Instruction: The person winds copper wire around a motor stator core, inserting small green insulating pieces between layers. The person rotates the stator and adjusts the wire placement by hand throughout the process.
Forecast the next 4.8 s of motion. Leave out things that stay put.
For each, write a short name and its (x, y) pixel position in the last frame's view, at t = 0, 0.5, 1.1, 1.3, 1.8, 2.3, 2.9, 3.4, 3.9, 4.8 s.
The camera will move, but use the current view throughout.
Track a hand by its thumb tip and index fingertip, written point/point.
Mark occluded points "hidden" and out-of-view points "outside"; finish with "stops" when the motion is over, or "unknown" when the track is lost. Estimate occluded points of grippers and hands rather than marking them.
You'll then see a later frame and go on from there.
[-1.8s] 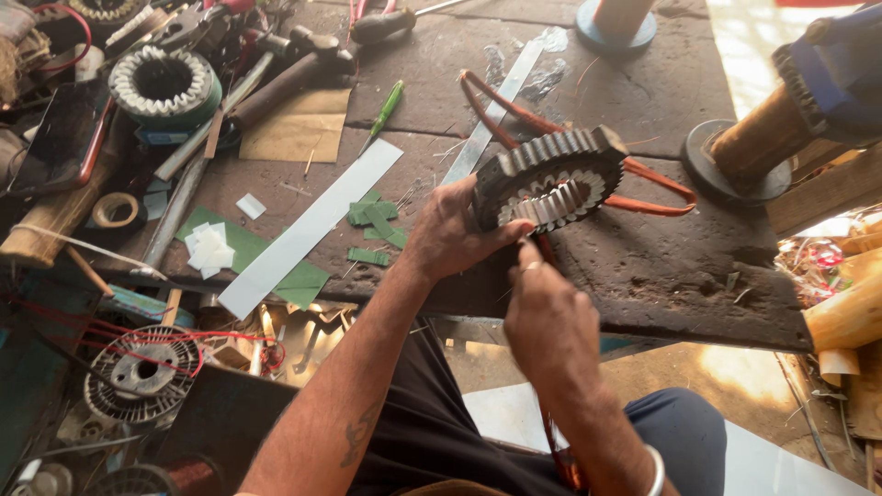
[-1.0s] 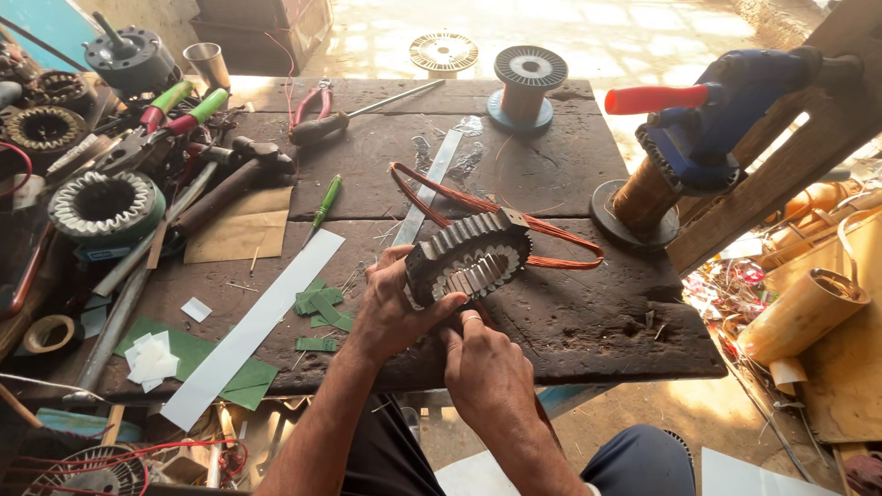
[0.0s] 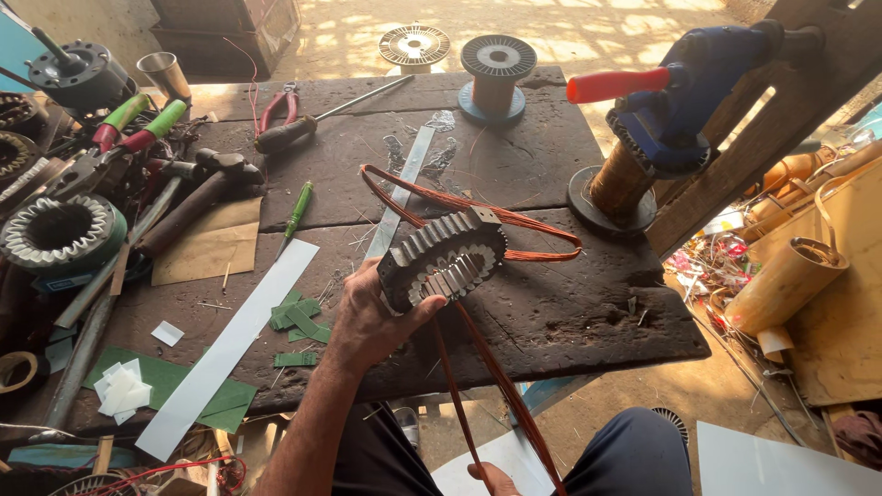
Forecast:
grey ribbed stator core with white slot liners: (442, 259) (442, 261) (442, 263) (439, 264) (442, 270) (448, 263) (440, 278) stops
copper wire coil loop: (493, 406) (492, 401) (523, 376) (530, 328) (528, 315) (537, 292) (527, 312) (456, 344) (481, 350) (474, 365)
left hand: (443, 305)/(427, 272) (453, 310)/(427, 276) (448, 312)/(428, 276) (448, 313)/(427, 278) (456, 325)/(434, 278) (410, 257)/(425, 256) (461, 274)/(465, 278) (442, 265)/(447, 273) (450, 263)/(454, 269) (424, 278)/(438, 264)
right hand: (478, 486)/(470, 462) (501, 463)/(497, 444) (538, 341)/(528, 309) (508, 312)/(501, 279) (462, 327)/(471, 298) (455, 314)/(470, 273) (450, 306)/(463, 272) (499, 359)/(495, 329) (468, 306)/(485, 294) (476, 308)/(469, 289)

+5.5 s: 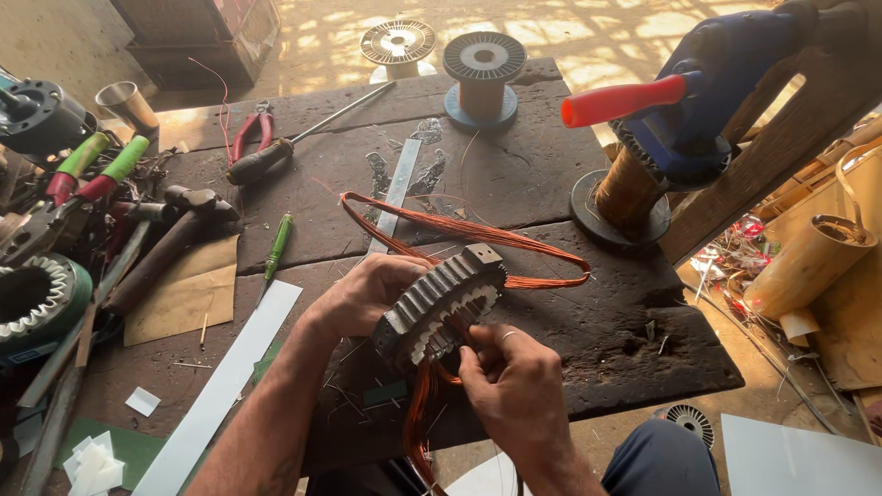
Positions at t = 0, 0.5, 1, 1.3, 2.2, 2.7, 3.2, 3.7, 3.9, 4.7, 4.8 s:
copper wire coil loop: (441, 406) (461, 398) (475, 395) (503, 392) (470, 396) (457, 404) (445, 400) (447, 398) (450, 397) (456, 405) (454, 403)
left hand: (429, 327)/(446, 296) (434, 321)/(438, 300) (440, 314)/(440, 303) (439, 314)/(431, 305) (441, 316)/(436, 307) (437, 319)/(442, 303) (433, 328)/(440, 304) (429, 327)/(448, 296) (435, 330)/(454, 298) (448, 342)/(469, 303) (451, 342)/(469, 302)
right hand: (464, 350)/(472, 332) (443, 477)/(462, 428) (434, 473)/(484, 399) (469, 422)/(487, 382) (486, 402)/(488, 349) (469, 356)/(474, 328) (473, 360)/(474, 335) (471, 350)/(473, 335) (471, 353)/(472, 336) (489, 369)/(483, 344) (487, 364)/(482, 342)

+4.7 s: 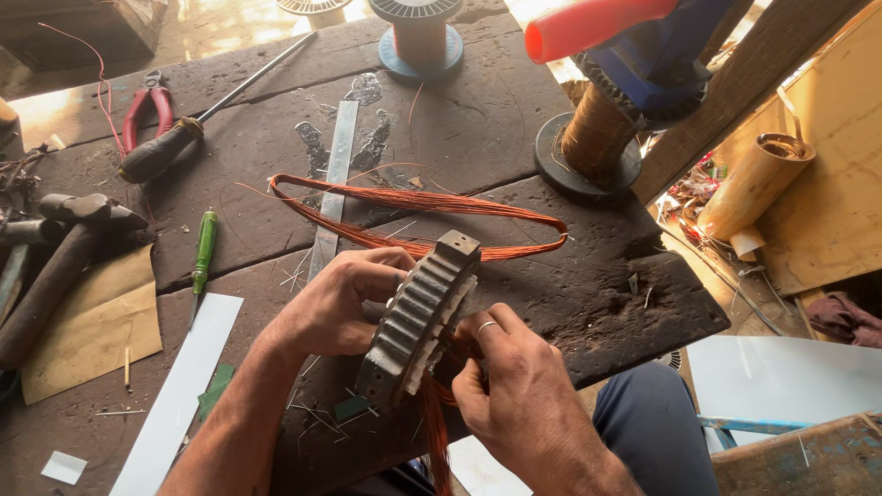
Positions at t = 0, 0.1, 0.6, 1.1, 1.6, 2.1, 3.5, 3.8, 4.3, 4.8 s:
copper wire coil loop: (441, 413) (438, 412) (437, 407) (433, 407) (450, 407) (444, 405) (450, 459) (450, 456) (462, 452) (461, 450)
left hand: (422, 343)/(439, 295) (425, 344)/(439, 294) (410, 318)/(427, 294) (409, 326)/(427, 293) (412, 321)/(429, 288) (414, 310)/(420, 292) (391, 346)/(409, 322) (400, 329)/(401, 306) (404, 325)/(410, 300) (410, 318)/(416, 284)
right hand: (472, 366)/(460, 337) (469, 361)/(459, 335) (454, 349)/(454, 339) (454, 345)/(453, 339) (459, 346)/(456, 334) (455, 338)/(456, 332) (442, 359)/(443, 364) (451, 366)/(449, 359) (454, 356)/(461, 366) (452, 364)/(453, 358)

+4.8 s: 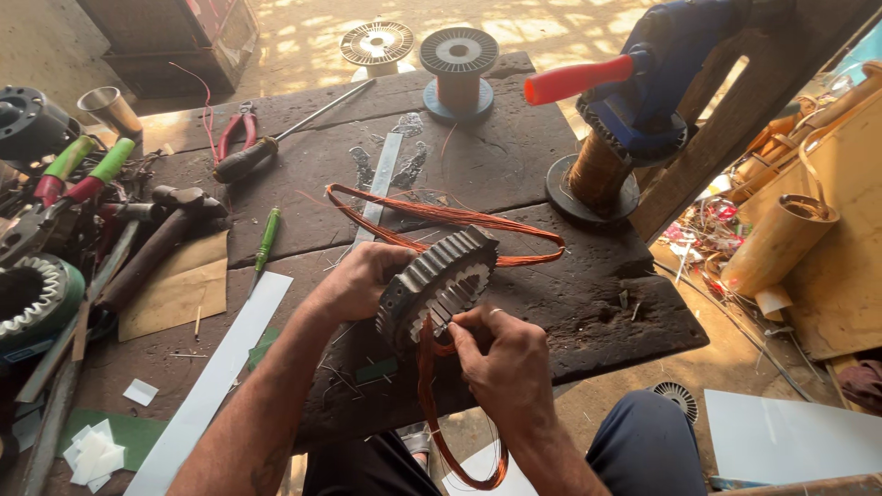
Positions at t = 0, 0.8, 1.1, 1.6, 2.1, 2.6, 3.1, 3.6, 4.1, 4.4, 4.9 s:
grey ribbed stator core with white slot liners: (437, 289) (423, 296) (424, 297) (431, 299) (424, 297) (428, 287) (428, 299) (410, 312) (402, 332) (388, 345) (400, 338)
copper wire coil loop: (455, 402) (440, 400) (443, 403) (438, 393) (432, 398) (450, 401) (462, 409) (470, 399) (475, 392) (478, 407) (493, 385)
left hand: (426, 295)/(434, 271) (423, 303)/(434, 281) (425, 302)/(433, 283) (419, 304)/(428, 287) (418, 302)/(428, 285) (416, 300)/(424, 282) (403, 330)/(418, 294) (404, 326)/(419, 295) (391, 338)/(404, 315) (382, 344)/(393, 332) (394, 345)/(408, 331)
right hand: (454, 327)/(455, 324) (431, 368)/(431, 346) (445, 351)/(430, 350) (431, 352)/(469, 299) (425, 354)/(469, 244) (433, 339)/(473, 232) (443, 325)/(466, 239) (440, 298)/(441, 232) (432, 322)/(425, 253) (421, 334)/(412, 270) (424, 411)/(440, 363)

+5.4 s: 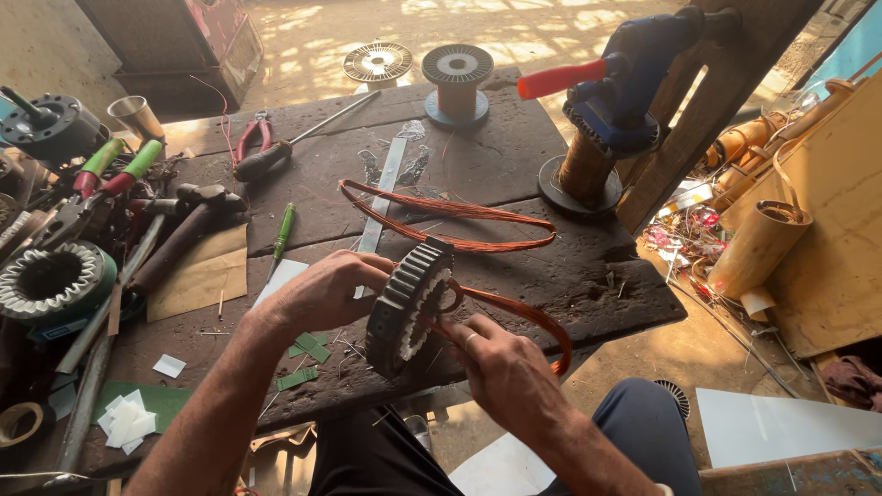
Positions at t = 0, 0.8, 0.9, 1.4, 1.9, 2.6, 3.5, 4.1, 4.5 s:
copper wire coil loop: (506, 327) (512, 313) (513, 311) (509, 308) (507, 306) (505, 305) (507, 302) (514, 298) (515, 295)
left hand: (391, 306)/(413, 291) (387, 296)/(400, 292) (387, 297)/(402, 291) (393, 306)/(409, 294) (390, 309)/(409, 296) (393, 314)/(409, 290) (400, 299)/(416, 288) (403, 296)/(427, 281) (410, 302)/(428, 288)
right hand: (454, 349)/(446, 329) (440, 319)/(446, 310) (440, 319)/(447, 311) (441, 320)/(442, 308) (442, 315)/(450, 312) (438, 320)/(438, 300) (442, 316)/(448, 317) (445, 312)/(447, 306) (453, 302)/(453, 298)

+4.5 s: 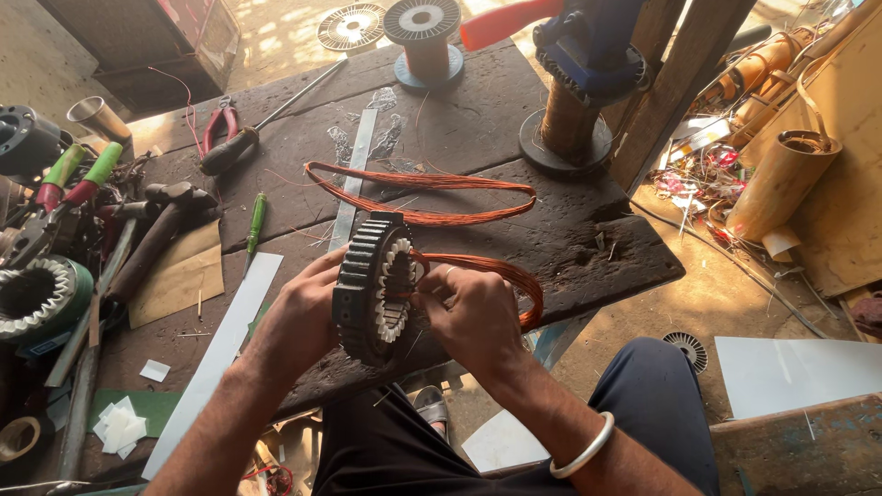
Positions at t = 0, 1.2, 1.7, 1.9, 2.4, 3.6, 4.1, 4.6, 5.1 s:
grey ribbed stator core with white slot liners: (375, 288) (364, 285) (365, 284) (362, 286) (368, 290) (367, 255) (364, 264) (357, 271) (357, 267)
copper wire coil loop: (482, 280) (466, 268) (461, 265) (459, 264) (462, 267) (445, 297) (448, 323) (444, 323) (445, 344)
left hand: (368, 300)/(384, 284) (353, 298)/(368, 273) (357, 293)/(374, 272) (351, 290)/(367, 267) (374, 339)/(376, 311) (360, 315)/(355, 267) (350, 325)/(348, 278) (343, 331)/(336, 273) (345, 331)/(333, 295)
right hand: (417, 294)/(417, 289) (415, 298)/(423, 303) (424, 296)/(422, 293) (419, 293)/(427, 303) (421, 297)/(416, 295) (392, 334)/(394, 320) (413, 376)/(409, 347) (438, 387)/(417, 355) (406, 309)/(376, 204)

